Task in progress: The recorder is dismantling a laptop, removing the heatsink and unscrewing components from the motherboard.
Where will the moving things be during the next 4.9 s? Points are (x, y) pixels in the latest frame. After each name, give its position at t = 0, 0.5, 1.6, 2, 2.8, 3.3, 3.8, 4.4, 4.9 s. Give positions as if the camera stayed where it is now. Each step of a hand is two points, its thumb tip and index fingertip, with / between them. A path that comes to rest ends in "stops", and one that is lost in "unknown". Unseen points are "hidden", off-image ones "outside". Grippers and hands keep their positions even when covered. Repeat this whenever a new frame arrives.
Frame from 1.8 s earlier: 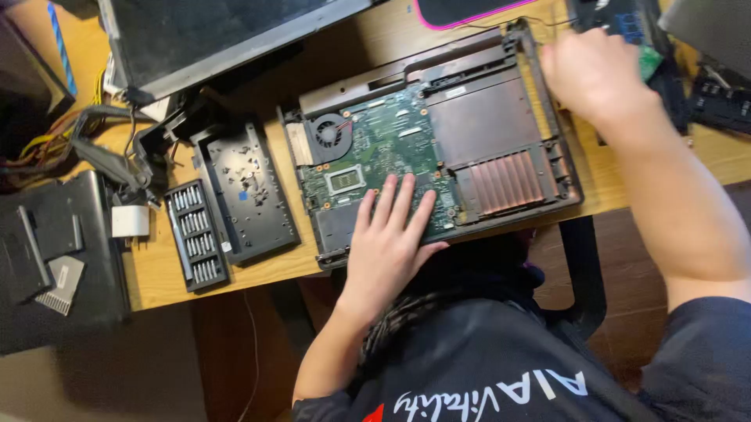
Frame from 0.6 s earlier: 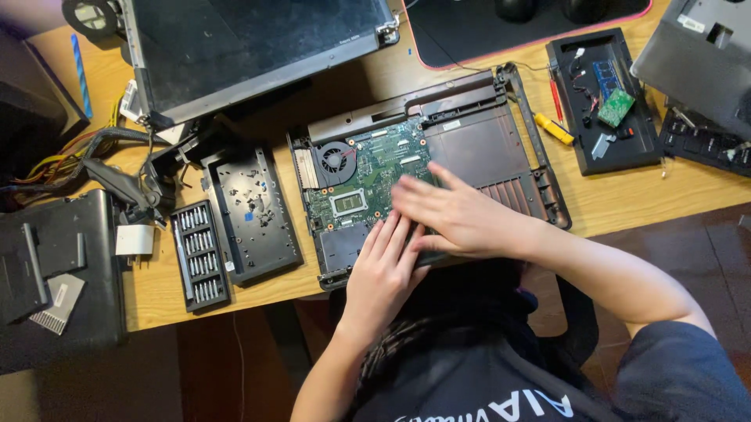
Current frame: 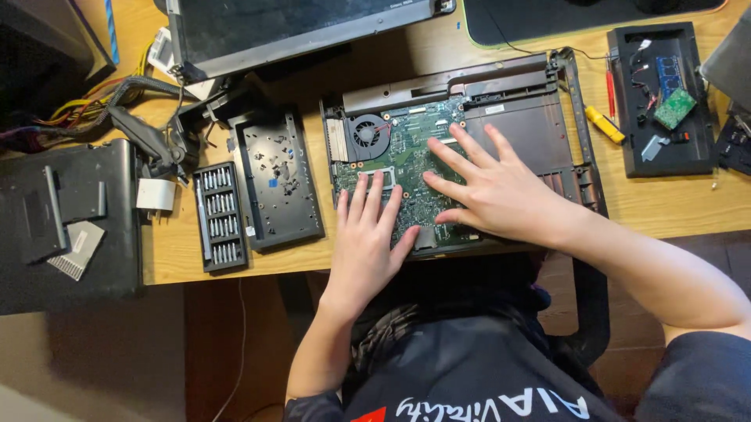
yellow and blue screwdriver: (602, 122) hidden (521, 78) (513, 77) (480, 81) (468, 68) (475, 58) (472, 68) (463, 71)
left hand: (416, 229)/(397, 186) (406, 222)/(398, 186) (403, 217)/(395, 182) (402, 218)/(395, 182) (399, 217)/(391, 181) (401, 218)/(391, 182) (437, 160)/(434, 136) (456, 114)/(456, 100) (455, 109)/(454, 94)
right hand: (437, 224)/(426, 174) (527, 109)/(528, 95) (518, 82)/(525, 70) (509, 83)/(515, 68) (471, 81)/(488, 69) (464, 59)/(481, 43) (466, 57)/(473, 43) (463, 74)/(464, 52) (458, 71)/(457, 44)

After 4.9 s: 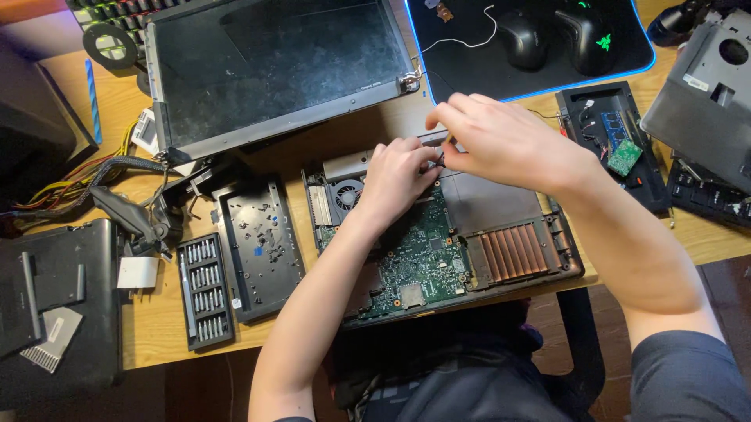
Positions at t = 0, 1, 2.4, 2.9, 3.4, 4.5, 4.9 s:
yellow and blue screwdriver: (447, 145) (447, 156) (530, 158) (529, 161) (528, 163) (522, 168) (520, 168)
right hand: (442, 145)/(438, 122) (439, 148)/(458, 127) (534, 157)/(537, 155) (532, 160)/(533, 152) (531, 161)/(533, 156) (524, 170)/(526, 161) (522, 170)/(524, 162)

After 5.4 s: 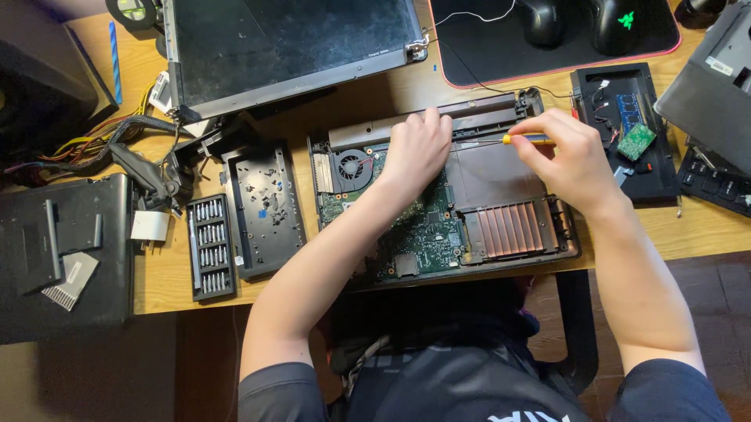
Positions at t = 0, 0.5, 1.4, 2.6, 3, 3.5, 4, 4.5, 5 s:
yellow and blue screwdriver: (513, 140) (514, 143) (513, 153) (515, 232) (507, 237) (478, 246) hidden hidden hidden
left hand: (440, 133)/(435, 131) (444, 134)/(440, 132) (379, 162)/(365, 151) (451, 276)/(450, 246) (454, 277)/(454, 251) (455, 275)/(455, 249) (456, 265)/(450, 249) (456, 264)/(453, 253) (460, 265)/(452, 256)
right hand: (514, 140)/(516, 133) (515, 143)/(517, 135) (516, 154)/(517, 153) (517, 240)/(515, 225) (504, 246)/(502, 231) (495, 261)/(494, 243) (462, 266)/(454, 246) (458, 261)/(445, 236) (453, 267)/(437, 237)

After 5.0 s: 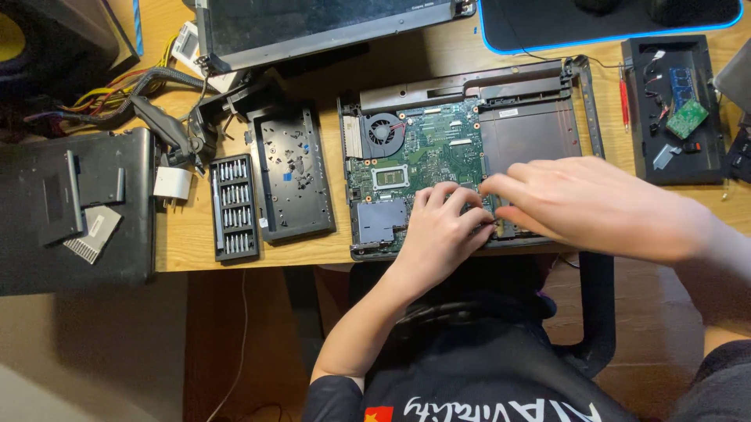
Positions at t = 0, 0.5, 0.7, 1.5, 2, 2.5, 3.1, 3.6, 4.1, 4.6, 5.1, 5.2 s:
yellow and blue screwdriver: hidden hidden hidden (528, 207) (531, 214) (530, 218) (518, 213) (512, 215) (512, 211) (518, 215) stops
left hand: (490, 229)/(483, 219) (490, 233)/(484, 223) (491, 230)/(481, 220) (471, 217)/(487, 195) (475, 219)/(493, 198) (477, 228)/(502, 214) (489, 233)/(494, 219) stops
right hand: (494, 229)/(477, 197) (509, 220)/(526, 199) (499, 235)/(508, 214) (524, 225)/(544, 198) (531, 226)/(546, 209) (534, 229)/(541, 210) (516, 232)/(513, 210) (521, 230)/(516, 208) (512, 231)/(530, 211) (520, 232)/(499, 199) (518, 233)/(500, 200) (512, 241)/(505, 207)

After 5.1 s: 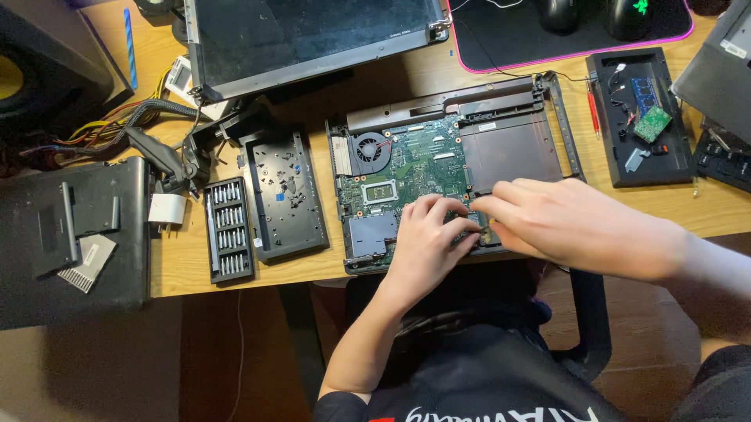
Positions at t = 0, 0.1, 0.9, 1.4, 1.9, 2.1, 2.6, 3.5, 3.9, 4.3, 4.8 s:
yellow and blue screwdriver: (490, 220) (494, 221) (487, 225) (490, 220) (490, 220) (487, 221) (536, 203) (546, 174) (544, 175) stops
right hand: (496, 236)/(478, 207) (491, 243)/(482, 213) (495, 233)/(489, 215) (500, 234)/(488, 213) (504, 228)/(505, 212) (492, 241)/(497, 214) (543, 223)/(529, 196) (555, 173)/(548, 165) (552, 174)/(547, 167) (551, 177)/(545, 169) (547, 178)/(542, 170)

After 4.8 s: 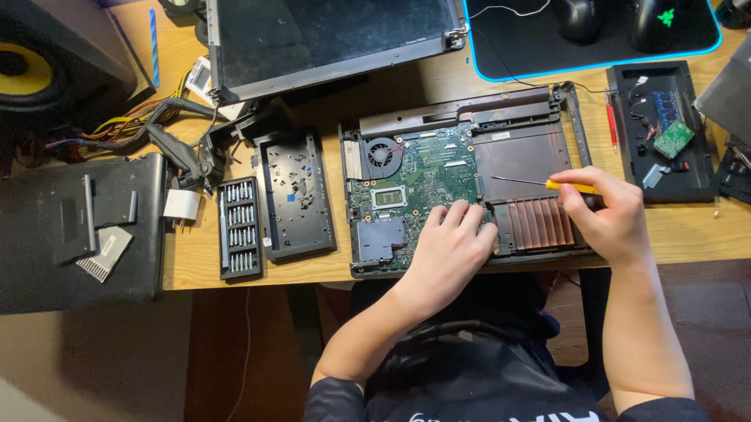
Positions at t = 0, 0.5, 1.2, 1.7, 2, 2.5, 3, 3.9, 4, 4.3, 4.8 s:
yellow and blue screwdriver: (556, 185) (561, 183) (547, 193) (558, 200) (543, 183) (538, 201) (488, 168) (443, 147) stops
left hand: (483, 242)/(479, 237) (349, 213)/(340, 212) (405, 230)/(398, 207) (453, 239)/(443, 192) (449, 235)/(442, 193) (403, 222)/(395, 198) (321, 185)/(311, 181) (402, 161)/(391, 158) (399, 160)/(391, 158) stops
right hand: (564, 185)/(559, 177) (566, 182)/(561, 180) (558, 188)/(553, 180) (559, 218)/(548, 207) (546, 192)/(535, 177) (541, 216)/(526, 207) (482, 169)/(487, 155) (437, 152)/(433, 145) (438, 151)/(433, 144) (432, 150)/(429, 144) (430, 157)/(426, 147)

